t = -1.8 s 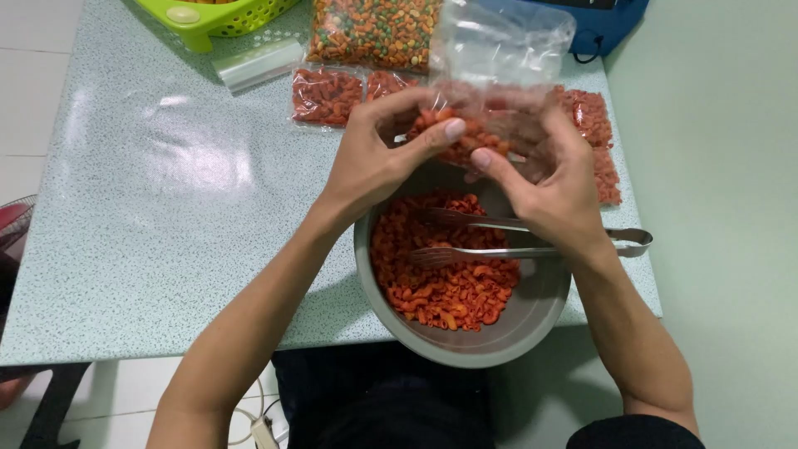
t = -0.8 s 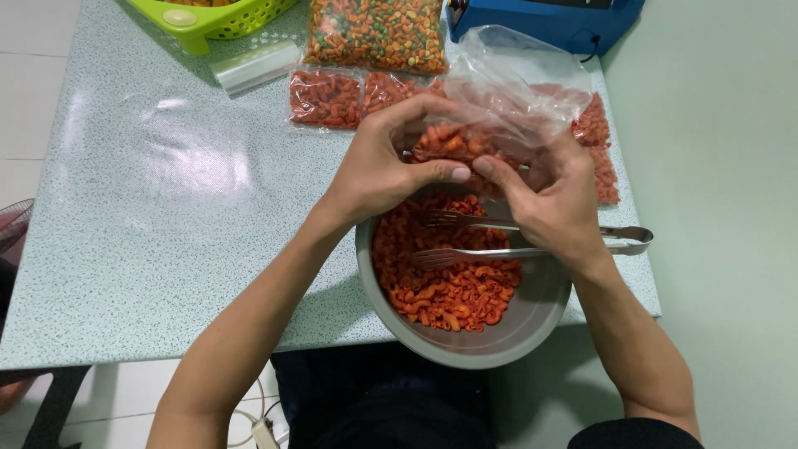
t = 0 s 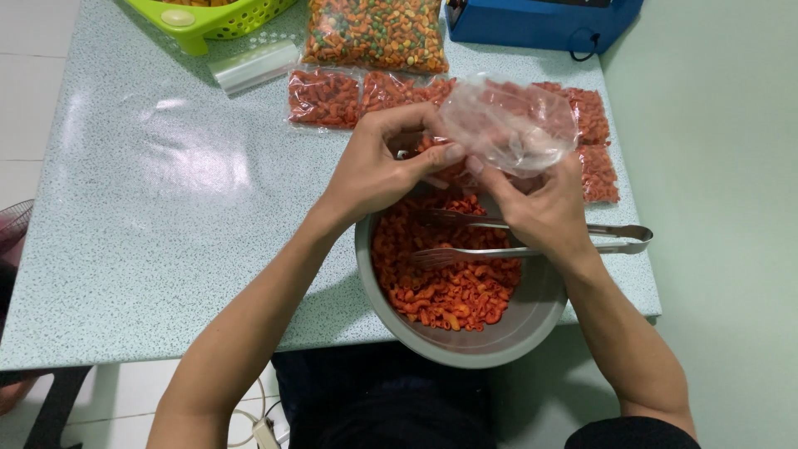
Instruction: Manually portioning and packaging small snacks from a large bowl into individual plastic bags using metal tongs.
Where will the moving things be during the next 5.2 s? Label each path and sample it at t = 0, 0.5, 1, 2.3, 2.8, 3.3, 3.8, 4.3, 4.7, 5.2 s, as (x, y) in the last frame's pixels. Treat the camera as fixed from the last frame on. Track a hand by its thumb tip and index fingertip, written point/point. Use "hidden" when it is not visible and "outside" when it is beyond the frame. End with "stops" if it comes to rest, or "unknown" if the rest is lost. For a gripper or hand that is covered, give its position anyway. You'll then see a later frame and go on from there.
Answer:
clear plastic bag of orange snacks: (489, 135) (479, 143) (474, 193) (462, 151) (461, 149) (470, 172) (459, 178) (459, 171) (459, 171) (458, 181)
metal tongs: (530, 239) (530, 239) (530, 239) (520, 208) (585, 232) (675, 159) (654, 155) (610, 246) (575, 233) (672, 170)
left hand: (466, 149)/(457, 149) (474, 161)/(470, 152) (467, 193)/(479, 196) (472, 158)/(485, 158) (466, 159)/(480, 143) (476, 194)/(490, 163) (475, 199)/(492, 143) (473, 186)/(488, 157) (474, 185)/(489, 153) (477, 203)/(501, 155)
right hand: (469, 158)/(477, 132) (480, 162)/(502, 116) (491, 186)/(479, 177) (486, 227)/(484, 207) (552, 253)/(528, 218) (654, 184)/(640, 126) (635, 194)/(625, 112) (558, 271)/(543, 224) (543, 256)/(521, 230) (675, 200)/(651, 142)

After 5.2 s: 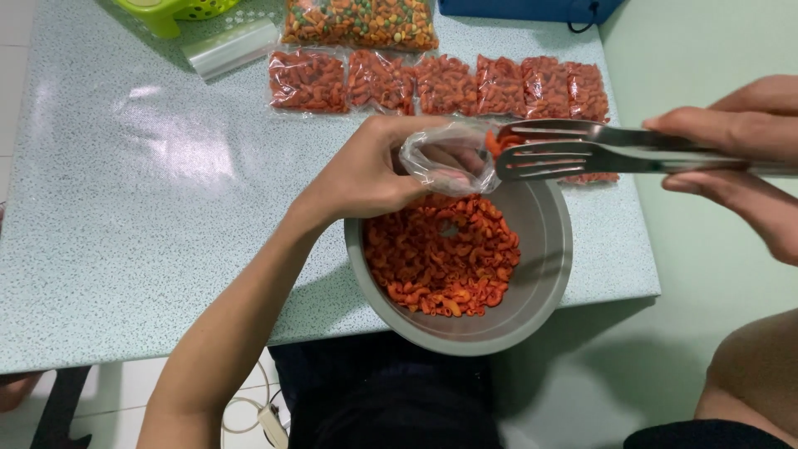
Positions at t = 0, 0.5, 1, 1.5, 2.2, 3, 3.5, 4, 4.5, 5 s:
clear plastic bag of orange snacks: (446, 167) (449, 169) (449, 132) (508, 133) (489, 87) (484, 105) (485, 109) (478, 85) (466, 74) (460, 74)
metal tongs: (673, 150) (695, 148) (531, 208) (516, 210) stops
left hand: (467, 190)/(491, 138) (466, 191)/(488, 140) (470, 131)/(485, 98) (486, 184)/(496, 66) (463, 113)/(457, 71) (465, 127)/(466, 104) (468, 131)/(471, 88) (472, 154)/(467, 107) (470, 137)/(455, 80) (467, 134)/(448, 79)
right hand: (676, 180)/(651, 119) (700, 185)/(697, 105) (499, 231)/(492, 184) (518, 135)/(520, 128) (468, 152)/(492, 89) (483, 130)/(484, 92) (474, 145)/(488, 93) (469, 136)/(501, 89) (472, 131)/(502, 80) (467, 136)/(497, 97)

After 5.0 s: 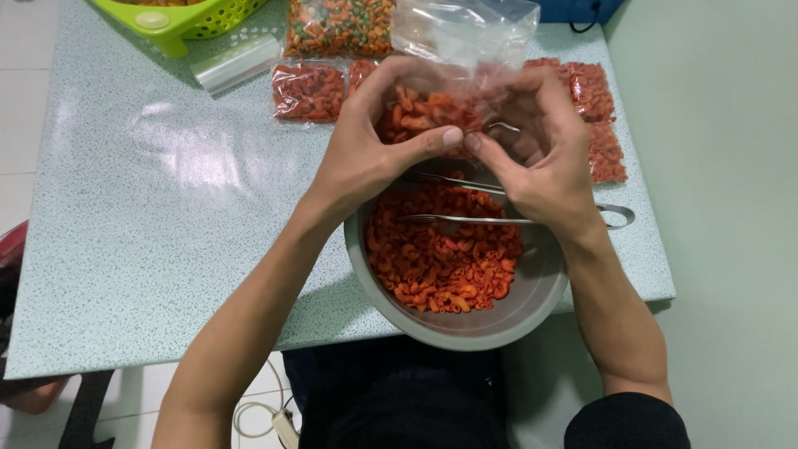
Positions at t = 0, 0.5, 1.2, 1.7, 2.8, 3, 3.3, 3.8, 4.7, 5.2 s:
clear plastic bag of orange snacks: (451, 75) (460, 78) (460, 91) (471, 113) (477, 140) (481, 139) (481, 143) (463, 132) (449, 118) (453, 145)
metal tongs: (514, 208) (514, 208) (514, 208) (514, 208) (514, 208) (514, 208) (514, 208) (514, 208) (549, 196) (712, 177)
left hand: (459, 134)/(440, 80) (462, 147)/(438, 98) (451, 123)/(445, 89) (448, 124)/(450, 113) (464, 156)/(464, 130) (451, 161)/(476, 133) (472, 165)/(471, 142) (461, 148)/(460, 132) (443, 121)/(456, 116) (462, 153)/(463, 134)
right hand: (462, 135)/(489, 96) (474, 127)/(485, 103) (476, 128)/(490, 76) (460, 143)/(469, 92) (539, 138)/(502, 129) (567, 130)/(512, 98) (529, 131)/(490, 125) (594, 131)/(589, 111) (520, 213)/(492, 186) (725, 205)/(695, 145)

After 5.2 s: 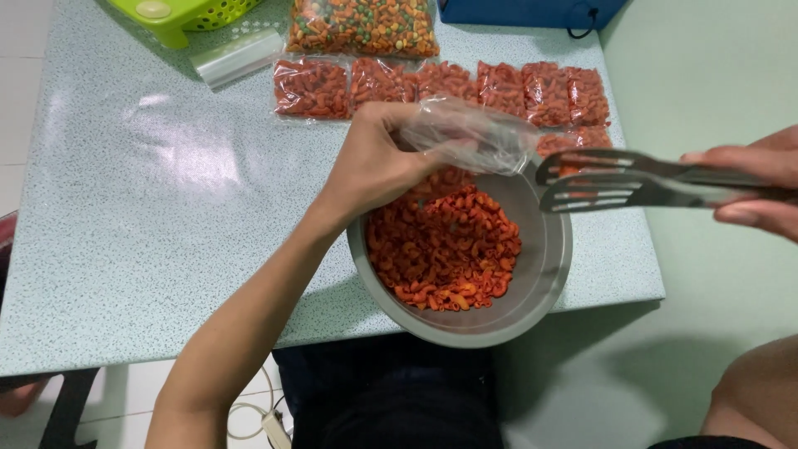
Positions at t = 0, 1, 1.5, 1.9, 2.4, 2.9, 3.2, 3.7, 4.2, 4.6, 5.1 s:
clear plastic bag of orange snacks: (459, 147) (454, 163) (448, 167) (445, 158) (448, 158) (446, 150) (451, 136) (450, 146) (456, 154) (457, 176) (448, 129)
metal tongs: (704, 183) (705, 149) (598, 198) (561, 200) (639, 196) (633, 210) (538, 213) (548, 214) (688, 180) (637, 153) (646, 222)
left hand: (468, 155)/(469, 136) (480, 178)/(487, 127) (473, 160)/(474, 151) (472, 167)/(478, 120) (467, 172)/(480, 119) (469, 162)/(478, 108) (463, 151)/(481, 88) (461, 127)/(477, 85) (474, 147)/(486, 106) (474, 185)/(493, 104) (463, 140)/(463, 55)
right hand: (717, 211)/(689, 153) (723, 189)/(718, 113) (543, 221)/(529, 160) (518, 220)/(501, 186) (619, 208)/(590, 169) (577, 232)/(554, 194) (497, 237)/(476, 204) (507, 234)/(510, 227) (681, 186)/(641, 157) (622, 169)/(598, 114) (599, 246)/(587, 193)

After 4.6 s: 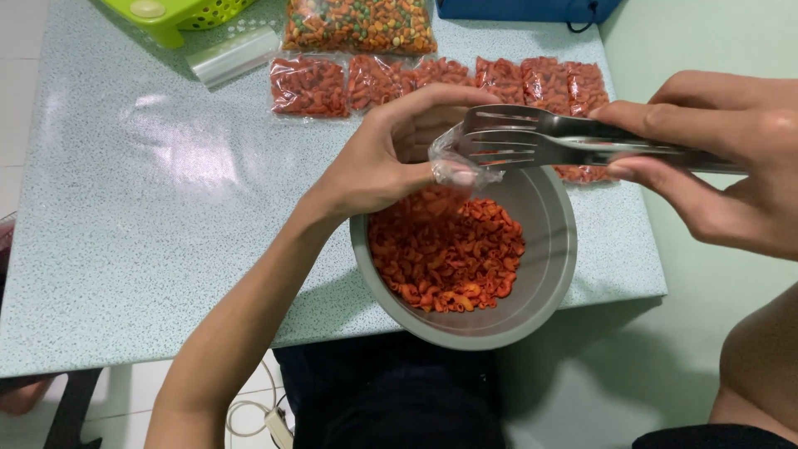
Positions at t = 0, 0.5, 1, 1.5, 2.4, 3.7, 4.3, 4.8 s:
clear plastic bag of orange snacks: (454, 172) (444, 125) (449, 125) (448, 141) (450, 144) (479, 65) (479, 92) (485, 88)
metal tongs: (636, 147) (647, 218) (546, 192) (640, 202) (692, 172) (555, 199) stops
left hand: (471, 181)/(490, 99) (460, 135)/(458, 50) (466, 135)/(461, 55) (467, 142)/(470, 69) (468, 147)/(469, 70) (455, 153)/(450, 101) (452, 157)/(436, 125) (460, 169)/(452, 110)
right hand: (621, 163)/(597, 108) (599, 242)/(587, 188) (506, 212)/(489, 189) (618, 215)/(590, 180) (677, 200)/(667, 139) (471, 157)/(506, 41) (477, 146)/(488, 92) (468, 150)/(479, 114)

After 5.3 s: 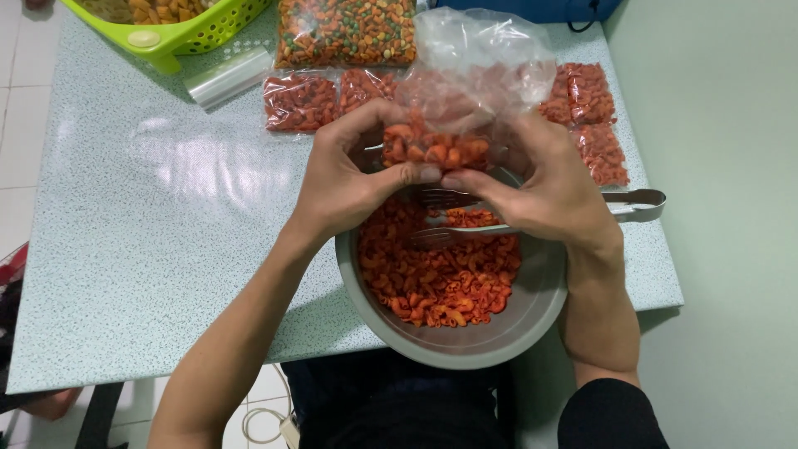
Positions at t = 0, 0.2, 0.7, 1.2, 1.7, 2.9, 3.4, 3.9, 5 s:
clear plastic bag of orange snacks: (459, 97) (457, 101) (446, 104) (449, 115) (460, 116) (457, 118) (453, 126) (451, 132) (429, 128)
left hand: (438, 172)/(423, 127) (445, 191)/(438, 125) (438, 190)/(429, 135) (436, 198)/(429, 140) (430, 170)/(425, 143) (433, 165)/(436, 134) (435, 174)/(427, 144) (433, 174)/(417, 150) (442, 190)/(426, 120)
right hand: (447, 184)/(451, 124) (455, 176)/(453, 107) (443, 190)/(449, 121) (436, 187)/(431, 135) (428, 198)/(446, 80) (436, 190)/(457, 127) (444, 183)/(438, 134) (437, 177)/(454, 145) (441, 160)/(453, 125)

